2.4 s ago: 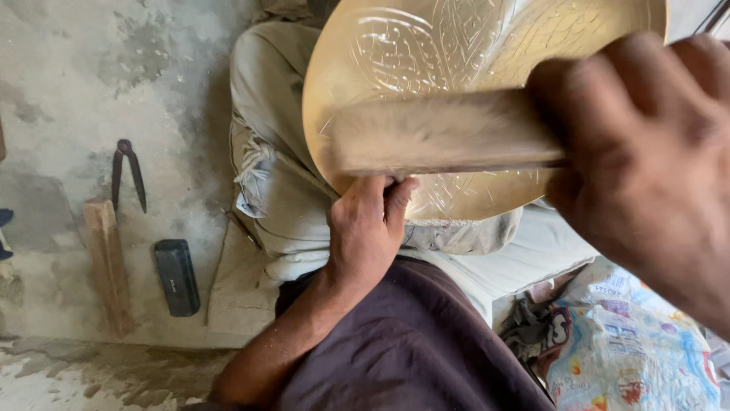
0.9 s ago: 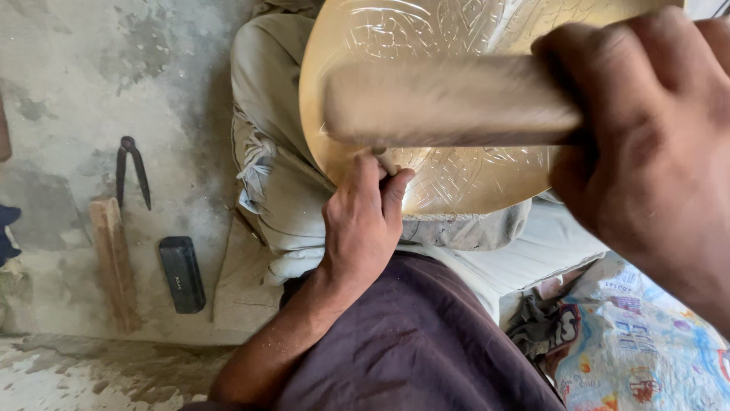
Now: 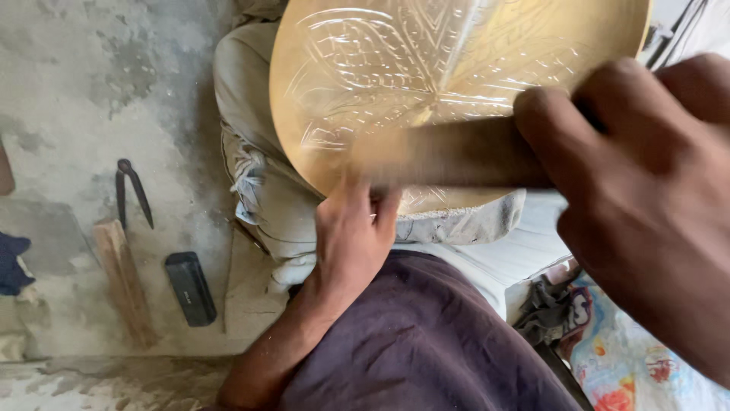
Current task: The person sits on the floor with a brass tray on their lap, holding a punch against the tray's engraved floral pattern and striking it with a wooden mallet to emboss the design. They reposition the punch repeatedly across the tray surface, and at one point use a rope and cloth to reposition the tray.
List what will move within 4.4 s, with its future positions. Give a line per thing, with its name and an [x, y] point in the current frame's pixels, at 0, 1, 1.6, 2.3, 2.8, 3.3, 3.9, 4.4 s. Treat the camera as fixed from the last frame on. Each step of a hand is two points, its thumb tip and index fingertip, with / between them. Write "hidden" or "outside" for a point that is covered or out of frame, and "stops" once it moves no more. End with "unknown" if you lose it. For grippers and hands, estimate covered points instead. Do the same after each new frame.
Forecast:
wooden mallet stick: [502, 151] [555, 90] [513, 125] [581, 211] [564, 210] [606, 188] [608, 140] [676, 145]
small engraving punch: [375, 196] [393, 156] [397, 163] [223, 212] [317, 180] [440, 147] [445, 150] [439, 153]
left hand: [397, 182]/[383, 175] [419, 168]/[396, 149] [423, 166]/[400, 159] [253, 213]/[230, 197] [347, 195]/[328, 168] [442, 174]/[439, 139] [443, 179]/[441, 144] [442, 181]/[437, 143]
right hand: [579, 157]/[541, 93] [612, 148]/[633, 86] [588, 105]/[575, 63] [549, 224]/[571, 217] [532, 224]/[552, 215] [562, 230]/[604, 195] [605, 202]/[636, 138] [616, 181]/[635, 126]

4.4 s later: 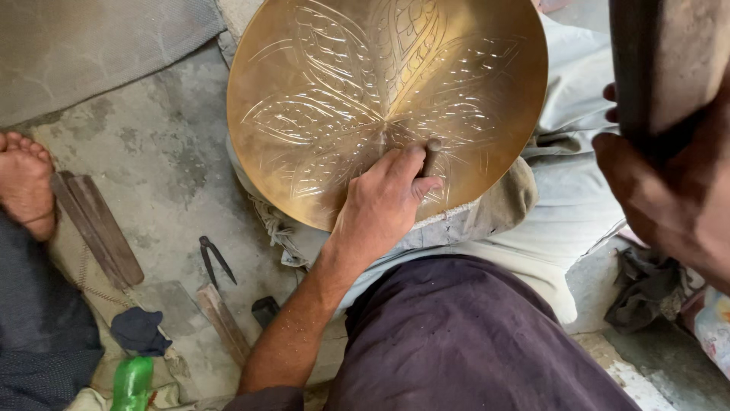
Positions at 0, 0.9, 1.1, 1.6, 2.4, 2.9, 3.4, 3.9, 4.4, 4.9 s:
wooden mallet stick: [667, 74] [538, 104] [529, 124] [586, 66] [612, 31] [553, 62] [519, 90] [509, 90] [497, 92] [582, 31]
small engraving punch: [429, 160] [421, 163] [423, 165] [419, 159] [417, 156] [416, 159] [412, 164] [407, 169] [405, 175] [398, 170]
left hand: [441, 184]/[424, 151] [436, 183]/[418, 156] [437, 182]/[417, 156] [436, 180]/[414, 159] [436, 177]/[411, 152] [436, 175]/[412, 157] [433, 178]/[406, 155] [429, 179]/[403, 167] [425, 180]/[400, 168] [420, 177]/[398, 173]
right hand: [617, 132]/[611, 71] [613, 123]/[624, 53] [620, 123]/[583, 77] [625, 120]/[615, 57] [598, 102]/[584, 32] [626, 82]/[588, 28] [602, 80]/[562, 31] [593, 71]/[533, 28] [570, 67]/[516, 4] [607, 116]/[560, 60]

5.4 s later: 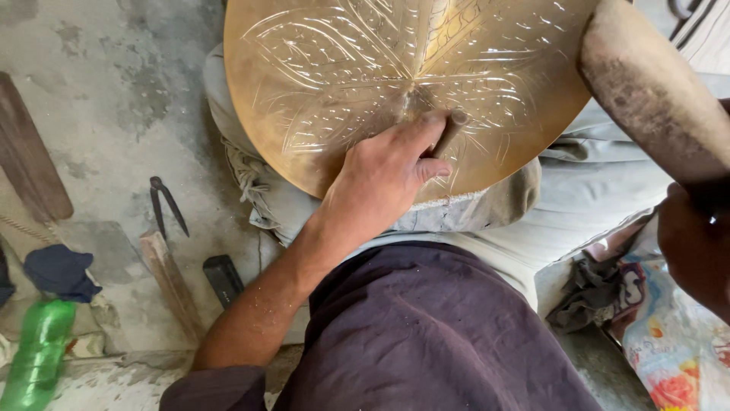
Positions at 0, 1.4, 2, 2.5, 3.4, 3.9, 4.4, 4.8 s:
wooden mallet stick: [667, 108] [571, 140] [571, 131] [563, 117] [633, 60] [677, 33] [632, 27] [614, 27]
small engraving punch: [447, 135] [442, 144] [435, 141] [431, 144] [428, 138] [433, 143] [428, 133] [431, 139]
left hand: [452, 167]/[445, 122] [443, 171]/[439, 131] [442, 171]/[433, 131] [439, 167]/[428, 136] [437, 164]/[424, 130] stops
right hand: [647, 205]/[657, 160] [634, 175]/[661, 113] [638, 163]/[647, 99] [639, 146]/[645, 92] [637, 131]/[655, 64] [656, 124]/[702, 29] [638, 114]/[646, 45] [647, 111]/[681, 9]

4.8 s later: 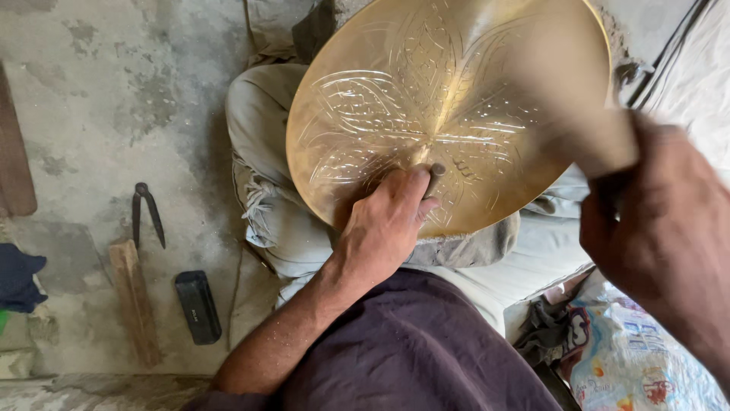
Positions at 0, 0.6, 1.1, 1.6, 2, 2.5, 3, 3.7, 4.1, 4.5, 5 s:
wooden mallet stick: [587, 120] [553, 155] [536, 159] [535, 132] [543, 113] [514, 151] [518, 156] [661, 187] [514, 292] [494, 410] [494, 410]
small engraving punch: [432, 183] [426, 180] [422, 182] [421, 181] [415, 176] [412, 187] [410, 186] [335, 196] [253, 244] [281, 283] [299, 260]
left hand: [436, 202]/[427, 175] [435, 200]/[423, 169] [435, 202]/[415, 173] [434, 202]/[415, 179] [430, 201]/[409, 178] [428, 203]/[407, 182] [428, 198]/[406, 183] [359, 202]/[337, 197] [288, 240]/[258, 236] [315, 280]/[286, 274] [328, 268]/[298, 248]
right hand: [608, 185]/[634, 117] [607, 175]/[603, 128] [594, 164]/[595, 111] [609, 164]/[601, 109] [590, 162]/[572, 109] [602, 157]/[573, 105] [598, 158]/[570, 119] [609, 237]/[657, 203] [514, 312]/[535, 281] [529, 394]/[556, 342] [483, 257]/[509, 231]

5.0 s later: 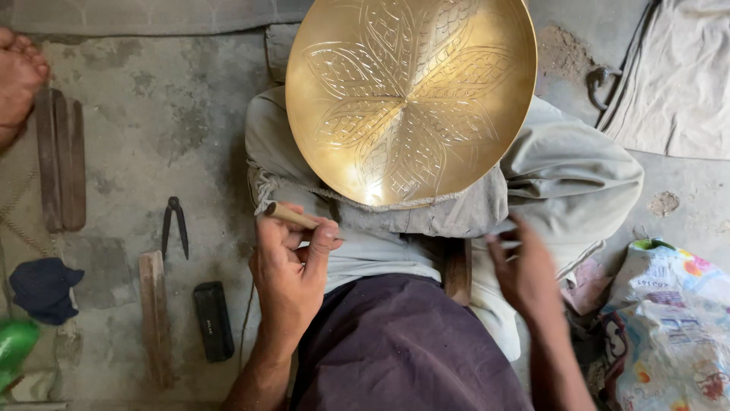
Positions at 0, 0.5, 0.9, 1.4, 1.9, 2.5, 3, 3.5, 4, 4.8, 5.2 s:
wooden mallet stick: [459, 268] [551, 200] [617, 148] [581, 164] [578, 158] outside outside [527, 58] outside [529, 26] [520, 14]
small engraving punch: [301, 219] [394, 148] [369, 146] [319, 160] [361, 165] [371, 174] [404, 154] [442, 157] [422, 159] [437, 159] [436, 157]
left hand: [327, 225]/[301, 211] [407, 168]/[396, 135] [388, 159]/[374, 144] [343, 164]/[322, 149] [381, 170]/[365, 171] [398, 175]/[373, 177] [420, 172]/[401, 146] [436, 177]/[436, 147] [428, 173]/[421, 150] [433, 182]/[437, 147] [427, 178]/[434, 146]
right hand: [485, 241]/[508, 216] [544, 294]/[584, 238] [570, 254]/[588, 250] [549, 236]/[561, 243] [553, 233]/[563, 237] [533, 128]/[543, 67] [576, 135]/[547, 97] [576, 213]/[583, 171] [568, 163]/[560, 121] [580, 186]/[577, 149] [578, 189]/[571, 149]

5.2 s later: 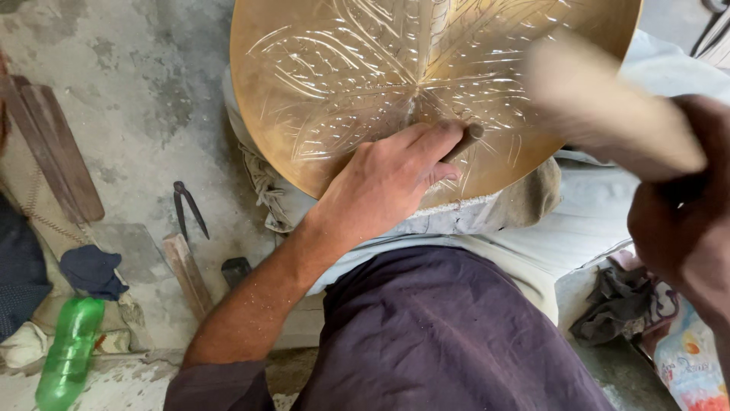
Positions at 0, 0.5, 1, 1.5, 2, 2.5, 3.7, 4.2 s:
wooden mallet stick: [633, 120] [636, 112] [654, 107] [565, 134] [565, 119] [603, 84] [564, 88] [559, 57]
small engraving punch: [461, 144] [456, 145] [447, 147] [437, 148] [432, 146] [435, 141] [426, 141] [420, 143]
left hand: [450, 169]/[457, 132] [454, 170]/[452, 133] [450, 171]/[446, 134] [445, 169]/[432, 140] [444, 166]/[431, 132] [447, 165]/[429, 133] [440, 158]/[417, 131] [437, 160]/[411, 132]
right hand: [659, 177]/[659, 123] [664, 176]/[662, 114] [642, 168]/[635, 108] [640, 160]/[647, 87] [627, 152]/[640, 76] [646, 145]/[648, 66] [653, 103]/[618, 50] [654, 106]/[612, 36]

